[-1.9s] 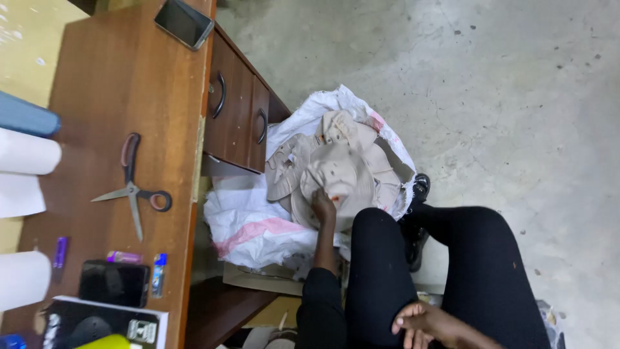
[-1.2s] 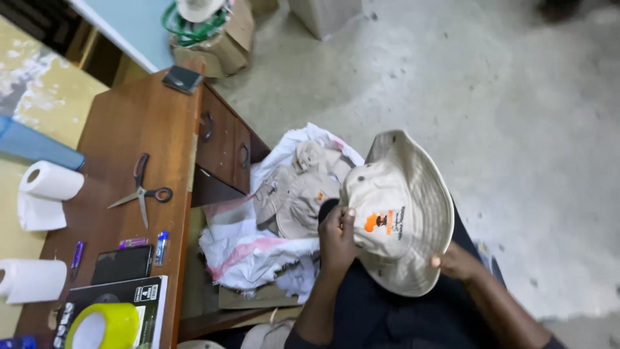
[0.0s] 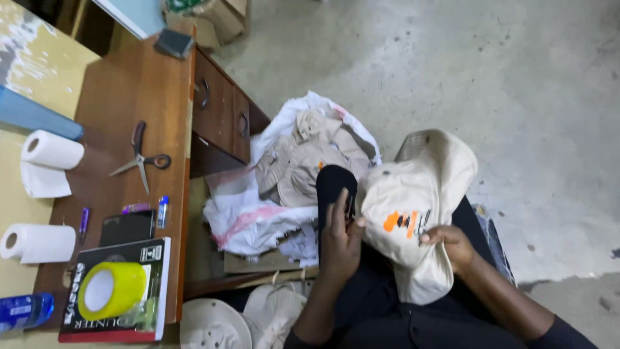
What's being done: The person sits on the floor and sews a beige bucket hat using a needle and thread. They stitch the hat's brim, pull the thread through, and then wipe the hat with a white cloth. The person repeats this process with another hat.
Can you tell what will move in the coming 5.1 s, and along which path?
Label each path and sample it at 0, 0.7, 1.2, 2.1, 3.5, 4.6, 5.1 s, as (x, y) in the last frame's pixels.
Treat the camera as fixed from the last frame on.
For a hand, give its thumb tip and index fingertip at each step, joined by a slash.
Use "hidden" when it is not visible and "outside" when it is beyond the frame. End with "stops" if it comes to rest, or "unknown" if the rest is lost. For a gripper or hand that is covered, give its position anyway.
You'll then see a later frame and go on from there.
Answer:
beige bucket hat with orange logo: (417, 211) (424, 212) (424, 208) (433, 208) (426, 210) stops
small black thread snips: (351, 217) (376, 234) (376, 232) (395, 237) (389, 234) (392, 237) (393, 240)
left hand: (356, 215)/(343, 187) (371, 239)/(374, 224) (370, 238)/(371, 225) (395, 250)/(386, 229) (388, 246)/(379, 227) (391, 248)/(387, 226) (395, 248)/(384, 230)
right hand: (431, 240)/(414, 226) (431, 250)/(426, 251) (428, 248)/(402, 237) (419, 257)/(417, 247) (409, 246)/(404, 227) (409, 250)/(408, 241) (404, 252)/(404, 240)

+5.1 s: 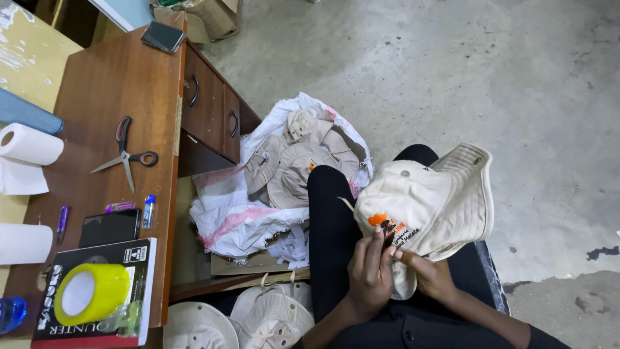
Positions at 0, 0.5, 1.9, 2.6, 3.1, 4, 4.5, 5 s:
left hand: (389, 248)/(379, 230) (388, 247)/(379, 228) (386, 245)/(377, 228) (385, 246)/(380, 226) (377, 245)/(381, 229) (376, 244)/(374, 228) (378, 242)/(376, 226) (380, 249)/(378, 228)
right hand: (397, 254)/(397, 242) (400, 253)/(397, 239) (400, 252)/(399, 244) (403, 257)/(398, 237) (406, 258)/(401, 231) (404, 258)/(398, 234) (403, 258)/(398, 229) (405, 254)/(401, 222)

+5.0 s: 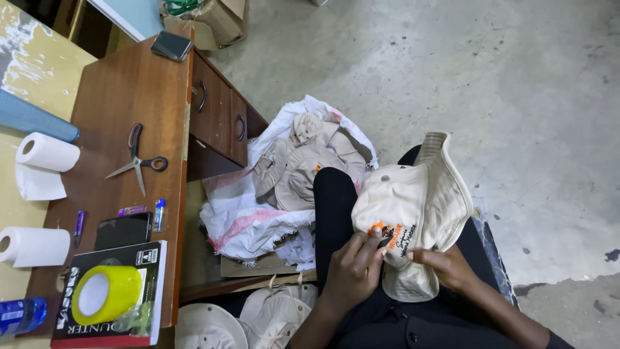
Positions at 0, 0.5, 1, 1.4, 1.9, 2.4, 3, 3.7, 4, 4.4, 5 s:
left hand: (381, 250)/(379, 229) (384, 249)/(381, 228) (381, 248)/(379, 230) (381, 245)/(377, 227) (379, 244)/(381, 230) (378, 247)/(378, 227) (378, 246)/(375, 227) (379, 243)/(378, 227) (384, 249)/(380, 230) (390, 250)/(384, 230) (393, 254)/(392, 237)
right hand: (408, 255)/(404, 223) (408, 255)/(401, 225) (408, 257)/(398, 229) (411, 258)/(399, 236) (409, 258)/(397, 230) (408, 258)/(397, 233) (408, 258)/(398, 238) (408, 259)/(397, 235) (416, 253)/(407, 246) (408, 254)/(404, 223) (412, 236)/(401, 218)

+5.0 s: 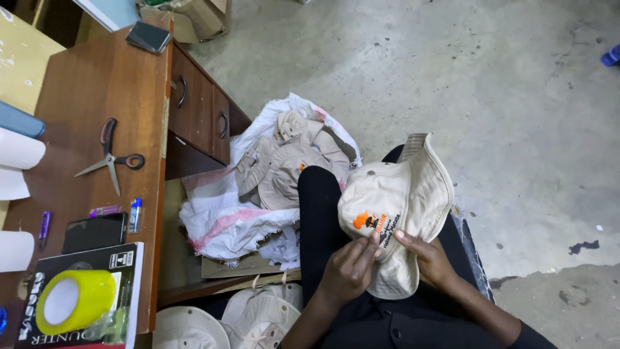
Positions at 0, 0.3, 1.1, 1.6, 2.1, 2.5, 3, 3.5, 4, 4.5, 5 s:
small black thread snips: (376, 242) (374, 243) (369, 240) (348, 232) (347, 233) (350, 238) (348, 239) (352, 238) (347, 237) stops
left hand: (377, 251)/(378, 235) (373, 249)/(367, 232) (366, 246)/(366, 232) (346, 241)/(361, 225) (351, 240)/(360, 230) (354, 246)/(361, 231) (358, 246)/(361, 228) (359, 239)/(364, 230) (355, 236)/(359, 227) (355, 239)/(359, 223) (353, 243)/(359, 224)
right hand: (396, 233)/(385, 216) (395, 239)/(384, 220) (394, 248)/(384, 224) (391, 248)/(379, 232) (393, 248)/(379, 230) (395, 242)/(385, 221) (395, 241)/(384, 227) (395, 238)/(381, 232) (392, 242)/(378, 228) (394, 242)/(381, 222) (394, 243)/(383, 229)

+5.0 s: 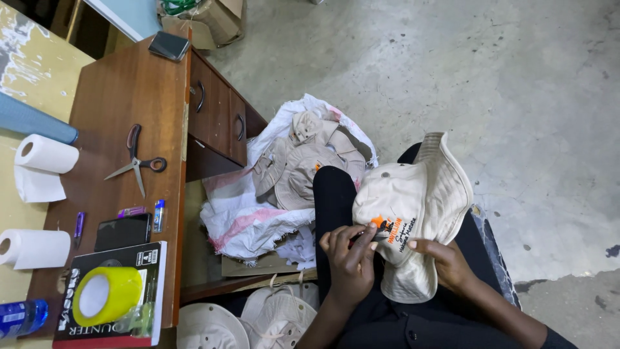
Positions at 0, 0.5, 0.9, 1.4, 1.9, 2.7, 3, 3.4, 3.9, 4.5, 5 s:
small black thread snips: (360, 236) (360, 236) (361, 235) (392, 248) (394, 242) (397, 243) (397, 239) (397, 243) stops
left hand: (369, 244)/(374, 225) (370, 242)/(377, 225) (370, 241)/(376, 226) (393, 253)/(387, 235) (395, 252)/(388, 232) (396, 249)/(395, 233) (392, 247)/(394, 232) (395, 249)/(391, 233) stops
right hand: (411, 244)/(400, 230) (410, 245)/(398, 228) (411, 243)/(397, 225) (415, 227)/(404, 210) (410, 229)/(405, 204) (415, 222)/(408, 207) (416, 225)/(409, 205) (418, 225)/(407, 209) (417, 226)/(408, 209) (410, 227)/(405, 205) (409, 228)/(405, 207)

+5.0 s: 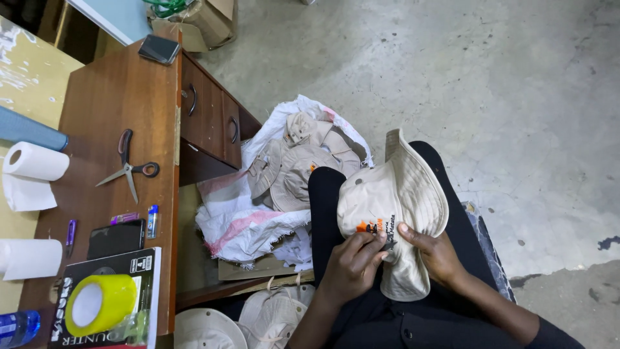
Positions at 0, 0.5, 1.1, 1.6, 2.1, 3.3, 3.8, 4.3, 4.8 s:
beige bucket hat with orange logo: (395, 211) (394, 212) (396, 213) (393, 213) (390, 215) (384, 219) stops
small black thread snips: (387, 246) (386, 245) (388, 245) (386, 242) (380, 241) (372, 241) stops
left hand: (385, 251)/(384, 236) (385, 251)/(383, 236) (388, 251)/(386, 236) (379, 248)/(382, 234) (376, 244)/(376, 227) (371, 244)/(374, 231) (365, 244)/(374, 235) stops
right hand: (399, 227)/(395, 206) (399, 228)/(392, 209) (399, 229)/(394, 213) (399, 230)/(394, 206) (397, 235)/(385, 221) (393, 239)/(381, 220) (393, 241)/(382, 225) (393, 240)/(386, 217) (391, 242)/(381, 220)

